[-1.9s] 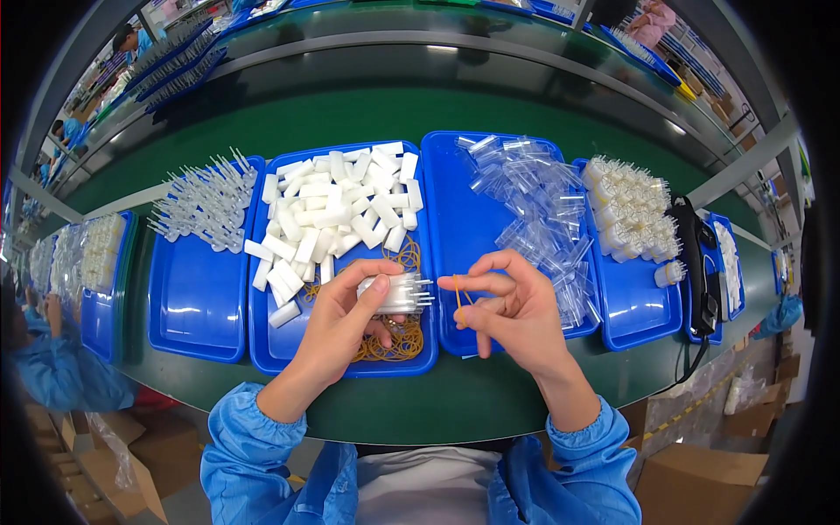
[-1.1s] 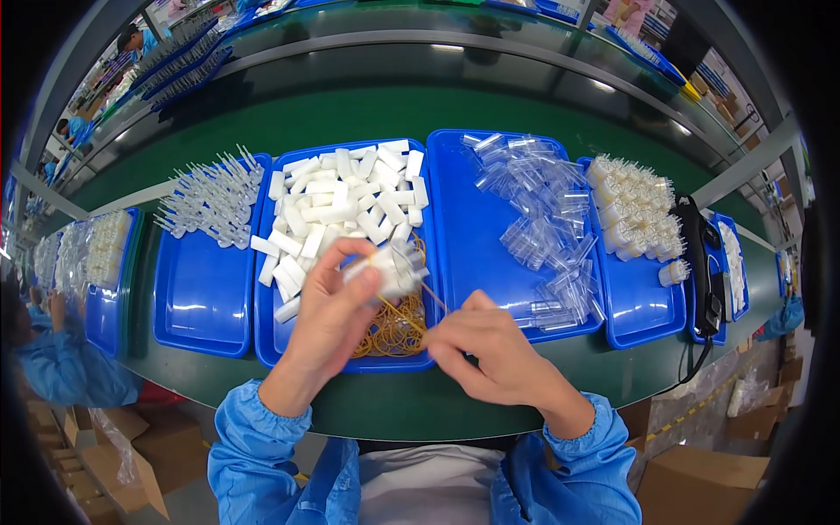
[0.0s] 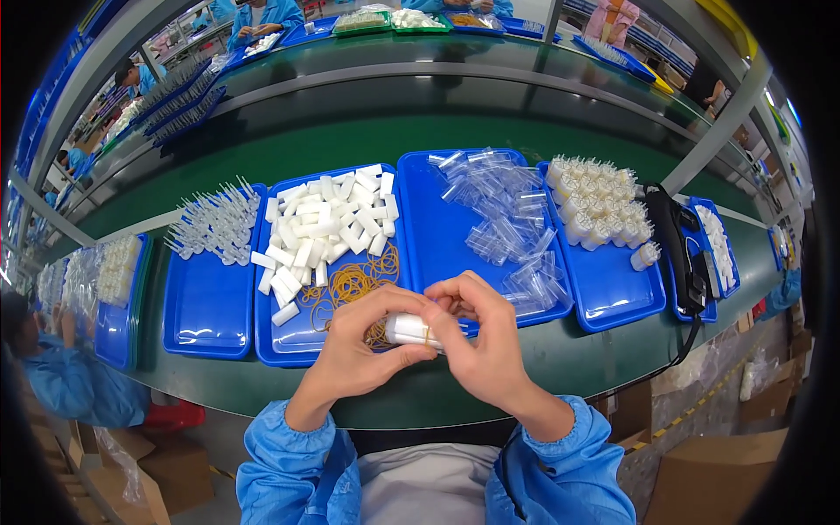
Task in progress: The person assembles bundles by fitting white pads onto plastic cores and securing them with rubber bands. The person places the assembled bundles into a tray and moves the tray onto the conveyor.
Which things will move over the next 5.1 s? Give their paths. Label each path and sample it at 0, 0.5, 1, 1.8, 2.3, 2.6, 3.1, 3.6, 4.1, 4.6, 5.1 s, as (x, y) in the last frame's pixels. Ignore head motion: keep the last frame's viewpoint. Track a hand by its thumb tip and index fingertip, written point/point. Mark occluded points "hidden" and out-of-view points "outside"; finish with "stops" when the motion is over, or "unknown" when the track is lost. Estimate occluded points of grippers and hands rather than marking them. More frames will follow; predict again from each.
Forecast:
bundle of white pads on a plastic core: (412, 329) (416, 317) (421, 327) (454, 285) (427, 291) (394, 305) (388, 318) (415, 321) (418, 318) (434, 313) (439, 314)
yellow rubber band: (427, 333) (402, 313) (403, 322) hidden hidden (399, 313) (402, 310) (405, 307) (408, 304) (434, 298) (438, 298)
left hand: (428, 352)/(421, 313) (404, 325)/(413, 289) (446, 336)/(451, 307) (420, 302)/(409, 250) (421, 321)/(418, 260) (419, 315)/(413, 280) (413, 311)/(415, 296) (423, 297)/(442, 302) (427, 298)/(440, 301) (423, 291)/(442, 285) (435, 300)/(444, 288)
right hand: (425, 309)/(435, 288) (419, 349)/(423, 288) (412, 346)/(416, 300) (436, 293)/(461, 261) (421, 302)/(441, 269) (402, 337)/(421, 277) (402, 352)/(404, 293) (421, 342)/(419, 280) (421, 344)/(418, 282) (423, 342)/(432, 271) (424, 343)/(434, 270)

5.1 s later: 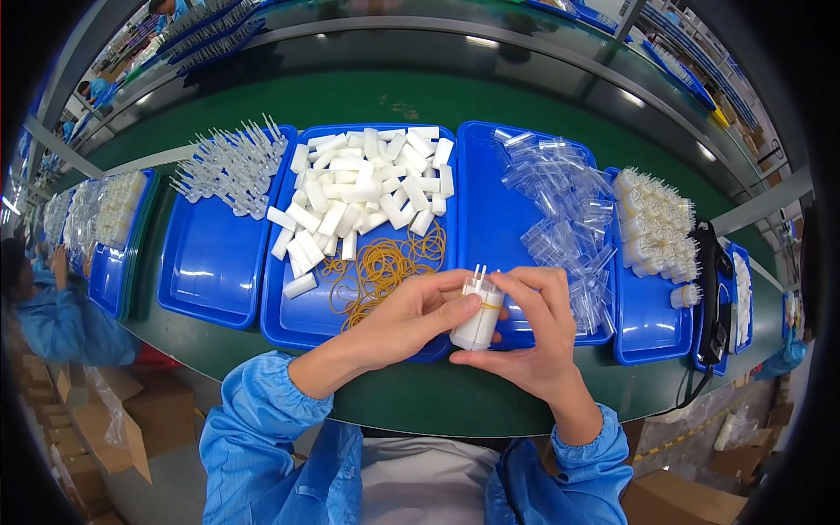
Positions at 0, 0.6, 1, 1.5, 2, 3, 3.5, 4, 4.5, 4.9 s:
bundle of white pads on a plastic core: (476, 314) (471, 312) (482, 315) (474, 307) (659, 294) (661, 294) (661, 294) (665, 281) (666, 277) (664, 274)
yellow rubber band: (490, 306) (471, 302) (493, 310) (462, 304) hidden hidden hidden hidden hidden hidden
banded bundle of white pads: (685, 297) (685, 297) (685, 297) (685, 297) (685, 297) (685, 297) (685, 297) (684, 287) (680, 284) (679, 278)
left hand: (487, 309)/(495, 291) (481, 306)/(486, 283) (483, 310)/(494, 292) (475, 327)/(479, 281) (468, 325)/(469, 273) (454, 309)/(461, 282) (453, 306)/(459, 279) (465, 318)/(474, 296) stops
right hand: (460, 351)/(495, 275) (458, 349)/(487, 278) (461, 348)/(494, 278) (461, 337)/(493, 274) (663, 290)/(678, 292) (684, 200)/(687, 209) (692, 201)/(695, 207) (661, 293)/(675, 300) (666, 306)/(689, 308) (660, 271)/(693, 275)

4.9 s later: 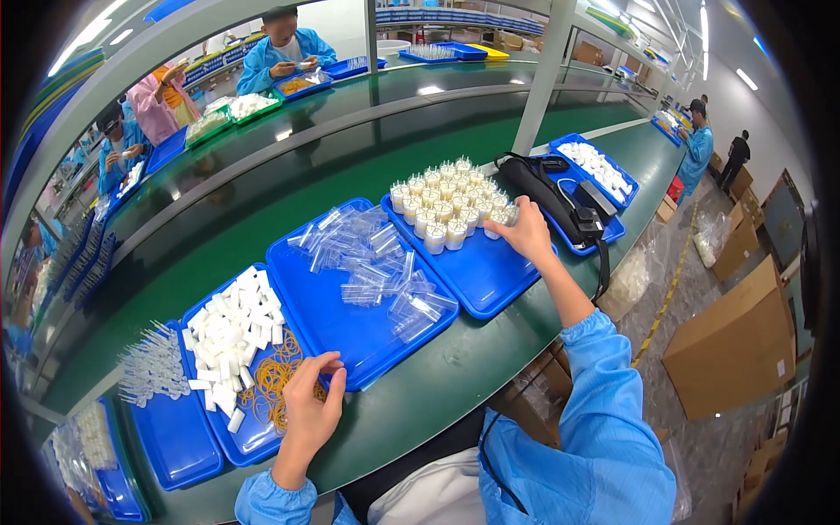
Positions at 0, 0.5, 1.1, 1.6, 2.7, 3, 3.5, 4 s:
bundle of white pads on a plastic core: (496, 223) (515, 319) (499, 351) stops
banded bundle of white pads: (512, 214) (531, 299) (510, 327) stops
blue tray of finished bundles: (465, 243) (465, 243) (477, 244) (484, 232) (388, 164) (269, 183) (183, 248) (168, 273)
left hand: (340, 373)/(336, 357) (363, 366)/(359, 349) (415, 350)/(412, 333) (447, 290)/(443, 291) (361, 190)/(374, 204) (277, 195)/(296, 201) (212, 250)/(218, 253) (214, 240)/(211, 240)
right hand: (488, 226)/(522, 201) (509, 325)/(530, 282) (532, 287)/(529, 277) (538, 265)/(537, 258) (569, 308)/(571, 289) (580, 318)/(583, 300) (564, 322)/(566, 303) (526, 333)/(535, 294)

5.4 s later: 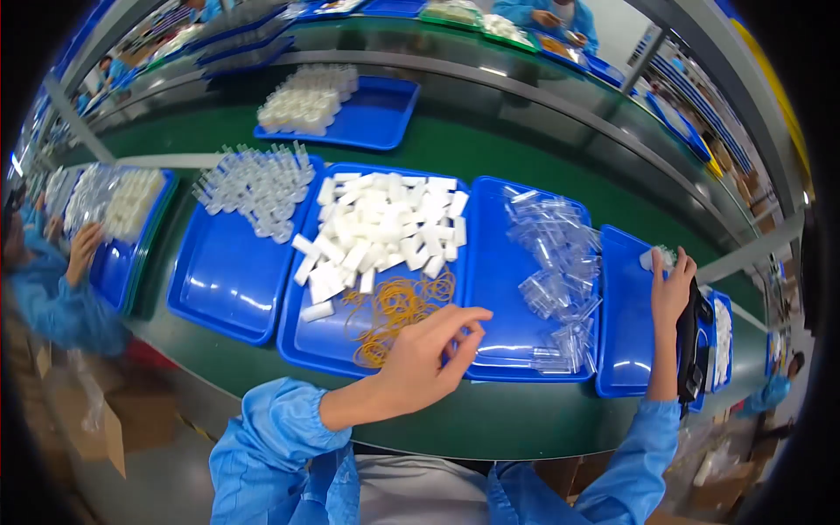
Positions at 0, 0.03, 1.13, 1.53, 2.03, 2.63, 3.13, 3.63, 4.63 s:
clear pronged plastic core: hidden hidden (250, 223) (216, 247) (303, 276) (461, 304) (460, 317) (467, 320) (390, 243)
white pad: (316, 311) (316, 311) (316, 311) (314, 315) (394, 329) (523, 314) (499, 329) (475, 327) (396, 250)
left hand: (473, 334)/(484, 311) (472, 334)/(482, 311) (259, 234)/(246, 219) (226, 255)/(229, 250) (307, 252)/(319, 251) (443, 311)/(447, 285) (443, 322)/(443, 299) (447, 323)/(450, 301) (370, 236)/(378, 220)
right hand: (657, 251)/(680, 247) (652, 251)/(672, 246) (438, 348)/(437, 337) (338, 320)/(331, 309) (410, 338)/(403, 323) (530, 317)/(526, 305) (506, 331)/(503, 319) (495, 336)/(497, 319) (449, 304)/(449, 291)

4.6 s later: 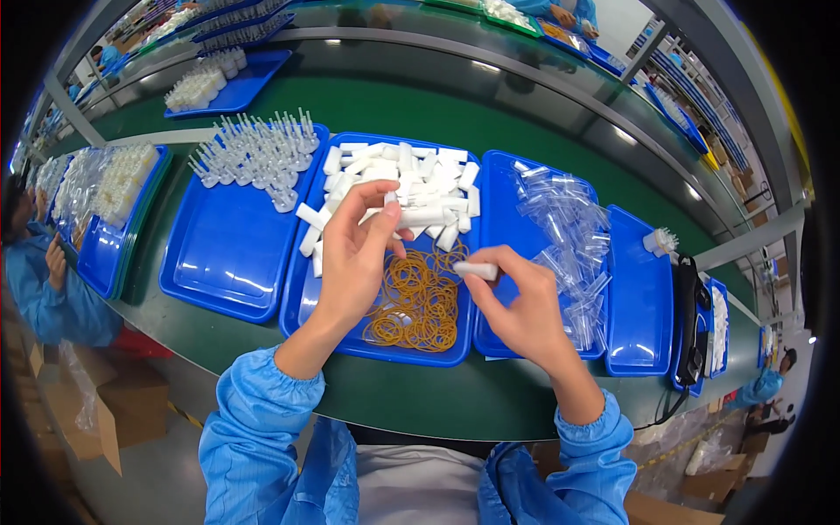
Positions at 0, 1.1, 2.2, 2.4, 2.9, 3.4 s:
clear pronged plastic core: (412, 210) (467, 275) (483, 292) (481, 285) (382, 183) (425, 219)
white pad: (420, 217) (472, 288) (489, 310) (488, 302) (393, 187) (432, 235)
white pad: (476, 270) (523, 292) (487, 304) (486, 293) (386, 178) (431, 224)
white pad: (448, 238) (448, 238) (448, 238) (448, 238) (419, 235) (493, 281)
left hand: (393, 202)/(399, 186) (448, 274)/(451, 248) (464, 301)/(467, 271) (458, 290)/(464, 259) (358, 181)/(367, 166) (400, 207)/(408, 191)
right hand: (472, 276)/(472, 263) (532, 295)/(526, 277) (505, 310)/(495, 297) (511, 304)/(511, 288) (441, 240)/(430, 229) (501, 288)/(493, 267)

